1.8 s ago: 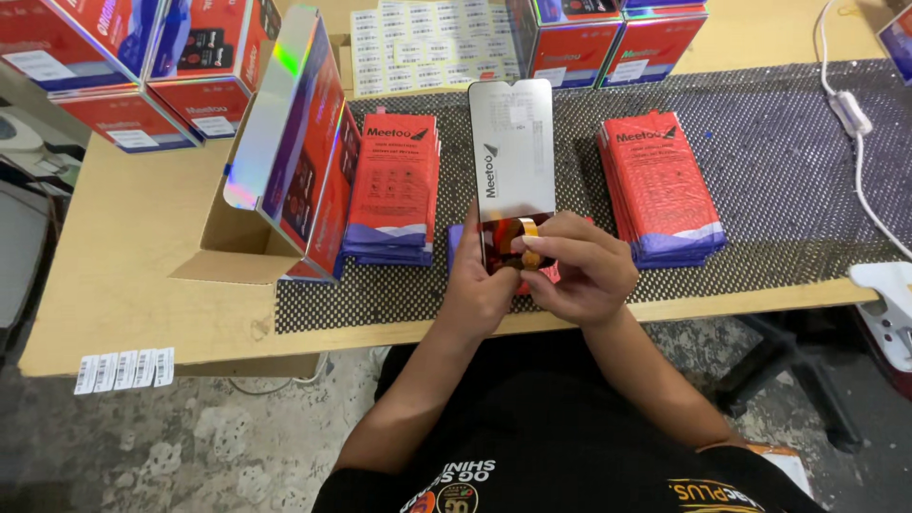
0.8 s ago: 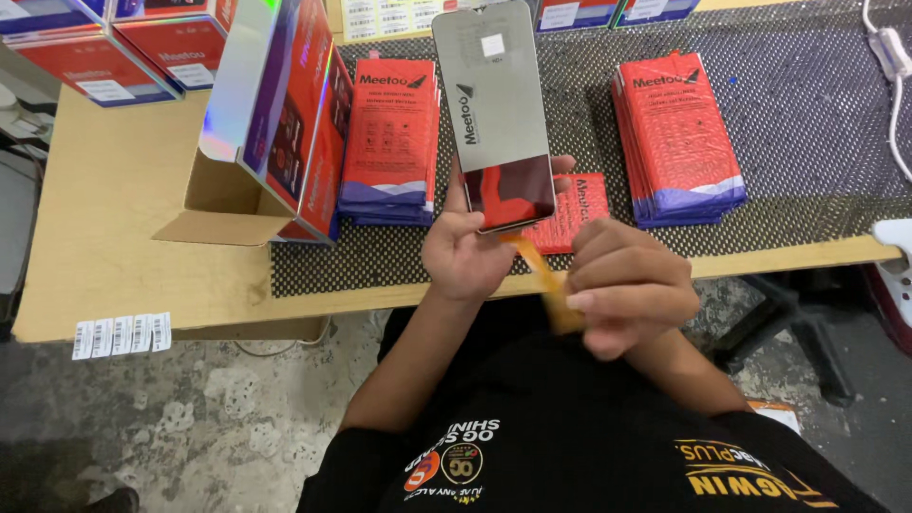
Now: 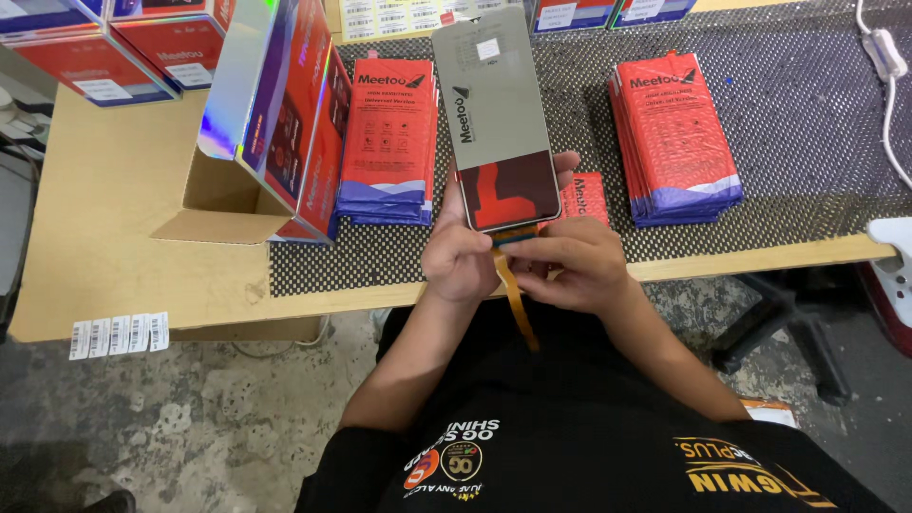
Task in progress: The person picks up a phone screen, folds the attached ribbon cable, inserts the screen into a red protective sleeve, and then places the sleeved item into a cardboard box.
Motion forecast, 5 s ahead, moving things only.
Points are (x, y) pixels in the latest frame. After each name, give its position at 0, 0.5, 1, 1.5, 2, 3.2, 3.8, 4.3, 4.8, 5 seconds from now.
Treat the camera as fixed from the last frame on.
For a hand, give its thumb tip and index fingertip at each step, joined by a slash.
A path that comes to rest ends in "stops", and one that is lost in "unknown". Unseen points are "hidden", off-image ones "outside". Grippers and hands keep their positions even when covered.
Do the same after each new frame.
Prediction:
phone screen with orange ribbon cable: (496, 120) (495, 117) (492, 118) (488, 117) (487, 113) (547, 120) (541, 136) (554, 155) (562, 161) (563, 162)
clear printed protective film: hidden hidden hidden hidden hidden (550, 113) (541, 136) (555, 155) (564, 161) (565, 162)
left hand: (488, 242)/(479, 123) (485, 231)/(480, 126) (490, 238)/(478, 123) (489, 238)/(474, 120) (493, 235)/(483, 120) (556, 217)/(521, 140) (522, 249)/(529, 236) (517, 252)/(522, 234) stops
right hand: (510, 269)/(503, 250) (514, 274)/(506, 249) (544, 259)/(511, 232) (529, 316)/(497, 280) (586, 382)/(540, 351) (539, 184)/(551, 112) (606, 123)/(602, 79) (648, 76)/(655, 39) (663, 74)/(672, 53) (668, 80)/(683, 42)

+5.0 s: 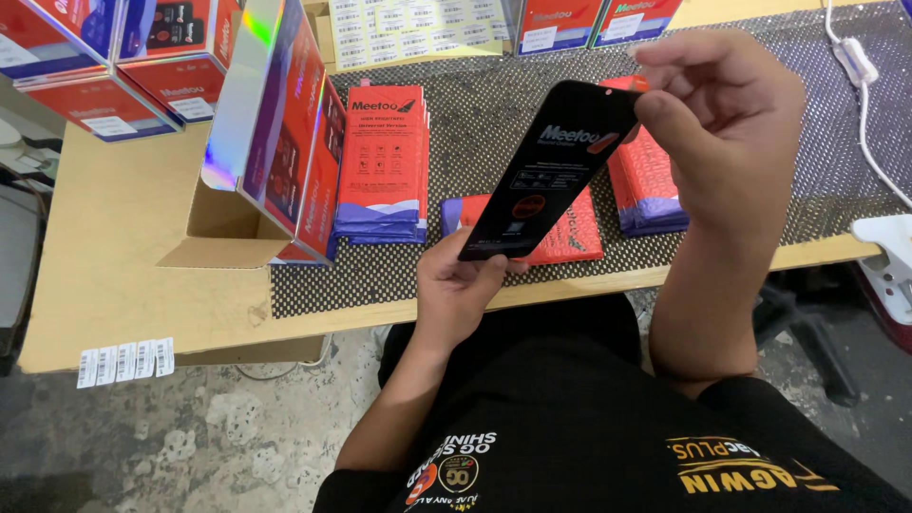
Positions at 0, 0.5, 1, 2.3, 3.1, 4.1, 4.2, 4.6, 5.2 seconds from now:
phone screen with orange ribbon cable: (547, 171) (541, 159) (538, 192) (515, 193) (522, 194) (520, 212) (520, 216) (519, 227) (512, 235)
clear printed protective film: (547, 171) (541, 162) (545, 223) (520, 269) (524, 269) (523, 217) (522, 219) (519, 228) (513, 236)
left hand: (505, 256)/(509, 242) (499, 254)/(499, 247) (459, 251)/(440, 214) (427, 236)/(418, 208) (431, 227)/(425, 204) (434, 239)/(430, 220) (434, 242)/(431, 221) (437, 243)/(433, 204) (424, 231)/(428, 205)
right hand: (637, 90)/(649, 55) (617, 109)/(621, 125) (634, 248)/(641, 246) (617, 266)/(619, 263) (612, 276)/(616, 272) (635, 237)/(651, 213) (630, 237)/(645, 216) (622, 242)/(631, 238) (613, 257)/(619, 250)

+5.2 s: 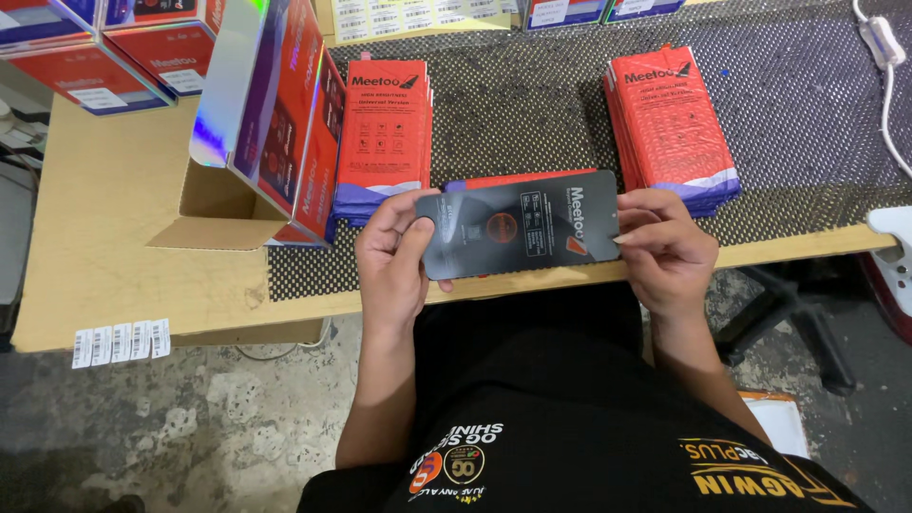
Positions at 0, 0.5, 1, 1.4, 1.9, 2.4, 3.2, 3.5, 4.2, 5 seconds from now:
phone screen with orange ribbon cable: (519, 224) (517, 224) (531, 231) (544, 231) (556, 193) (551, 188) (548, 193) (547, 193) (541, 190) (539, 193)
clear printed protective film: (519, 225) (517, 226) (532, 228) (546, 220) (561, 152) (559, 148) (550, 159) stops
left hand: (427, 219)/(432, 191) (426, 219)/(431, 189) (443, 226)/(446, 193) (444, 221)/(451, 189) (440, 170)/(454, 137) (432, 160)/(440, 126) (419, 170)/(425, 134) stops
right hand: (622, 248)/(628, 241) (619, 246)/(625, 239) (637, 229)/(638, 226) (659, 201)/(667, 202) (713, 113)/(709, 107) (719, 104)/(723, 97) (706, 117)/(725, 121) (698, 110)/(713, 114) (697, 108)/(702, 106) (696, 108)/(714, 114)

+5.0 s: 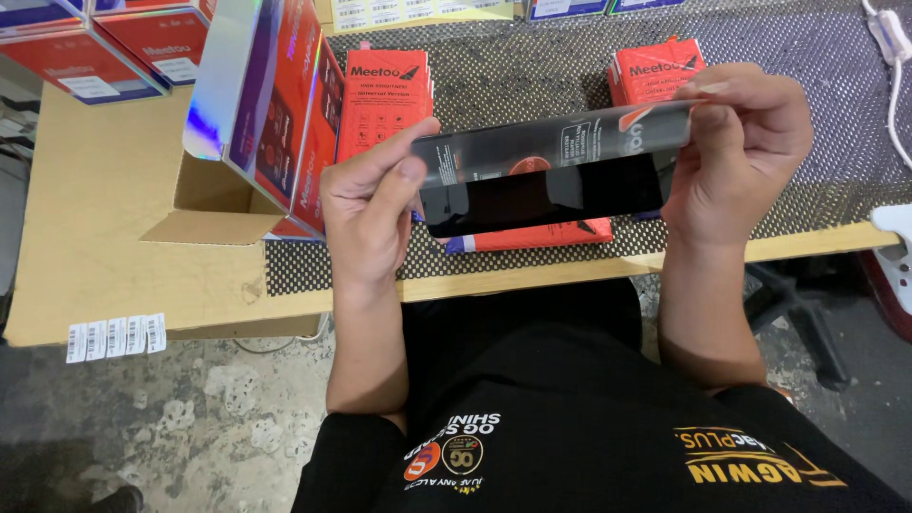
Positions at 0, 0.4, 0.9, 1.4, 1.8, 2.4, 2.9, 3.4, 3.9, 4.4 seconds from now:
phone screen with orange ribbon cable: (542, 182) (547, 183) (545, 155) (548, 176) (549, 171) (544, 156) (542, 152) (515, 116) (499, 90) (511, 109)
clear printed protective film: (551, 145) (551, 145) (550, 148) (587, 169) (571, 179) (544, 156) (542, 152) (515, 116) (499, 90) (511, 109)
left hand: (419, 160)/(423, 124) (419, 153)/(425, 117) (428, 148)/(426, 115) (463, 163)/(467, 135) (452, 156)/(454, 128) (445, 152)/(446, 123) (446, 153)/(444, 121) (412, 140)/(400, 106) (480, 189)/(446, 137) (508, 214)/(486, 168)
right hand: (704, 95)/(722, 101) (714, 97)/(728, 103) (711, 118)/(712, 129) (751, 198)/(738, 189) (716, 213)/(713, 213) (585, 309)/(580, 192) (507, 298)/(502, 172) (631, 238)/(653, 130) (547, 236)/(536, 161) (518, 226)/(522, 211)

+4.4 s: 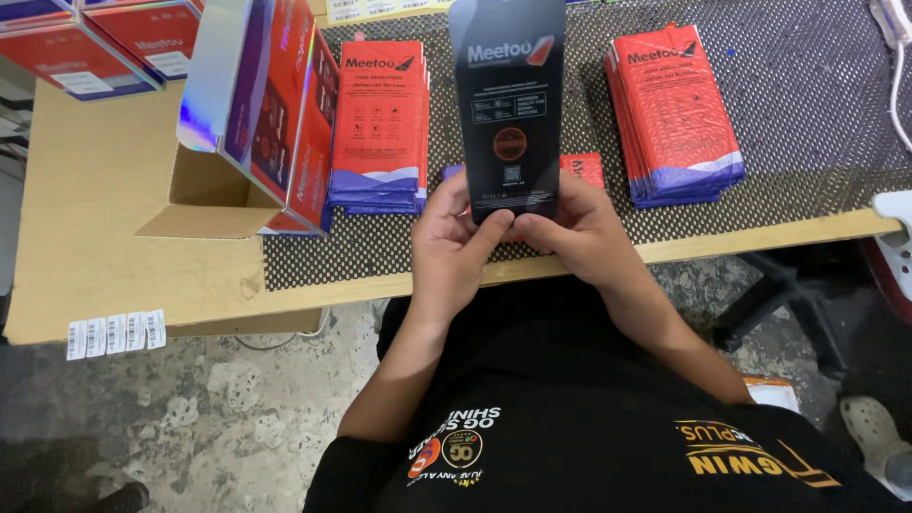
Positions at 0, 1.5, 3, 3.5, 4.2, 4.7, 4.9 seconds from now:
phone screen with orange ribbon cable: (509, 103) (536, 121) (510, 108) (522, 110) (487, 134) (441, 129) (440, 131)
clear printed protective film: (509, 103) (536, 121) (510, 108) (522, 110) hidden hidden hidden
left hand: (506, 210)/(484, 163) (522, 223)/(503, 175) (498, 207)/(477, 164) (506, 211)/(485, 167) (502, 235)/(486, 150) (464, 226)/(461, 158) (466, 246)/(453, 154)
right hand: (517, 221)/(521, 206) (546, 187)/(535, 181) (525, 223)/(518, 203) (519, 227)/(519, 199) (506, 240)/(512, 182) (498, 261)/(496, 215) (508, 275)/(500, 263)

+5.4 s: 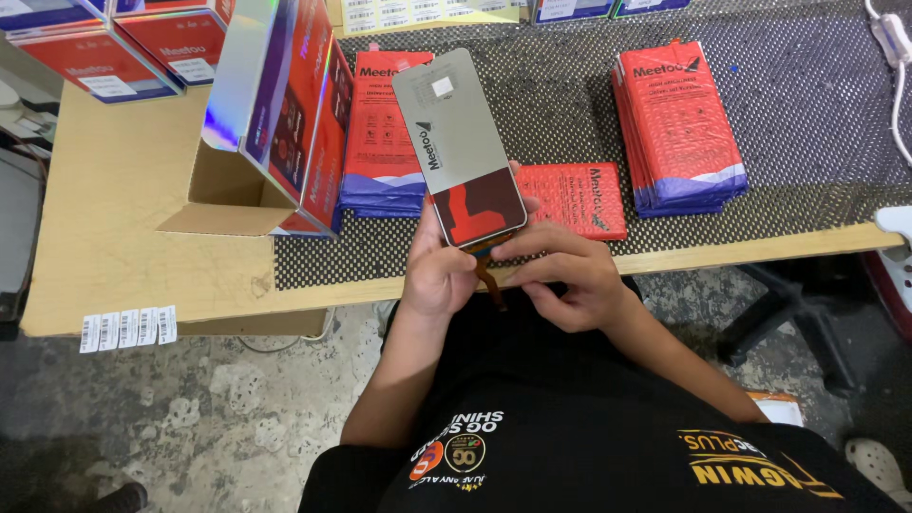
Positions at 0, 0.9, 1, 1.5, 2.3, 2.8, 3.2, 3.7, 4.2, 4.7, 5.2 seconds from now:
phone screen with orange ribbon cable: (460, 148) (467, 145) (473, 138) (468, 132) (427, 154) (462, 141) (472, 146) (493, 143) (499, 147) (502, 150) (514, 150)
white barcode sticker: (167, 323) (167, 323) (167, 323) (167, 323) (157, 319) (110, 311) (408, 293) (603, 164) (575, 176) (537, 168) (524, 168)
left hand: (477, 273)/(468, 165) (489, 236)/(480, 162) (489, 236)/(485, 153) (488, 224)/(487, 165) (459, 262)/(445, 178) (482, 248)/(471, 161) (483, 223)/(471, 166) (513, 251)/(512, 167) (512, 254)/(508, 170) (502, 254)/(496, 180) (500, 247)/(509, 171)
right hand: (524, 286)/(509, 285) (443, 337)/(426, 337) (333, 388)/(303, 374) (154, 402)/(136, 356) (135, 375)/(134, 337) (123, 344)/(85, 330) (343, 344)/(338, 319) (572, 160)/(587, 159) (567, 171)/(582, 159) (514, 155)/(537, 137) (504, 156)/(530, 135)

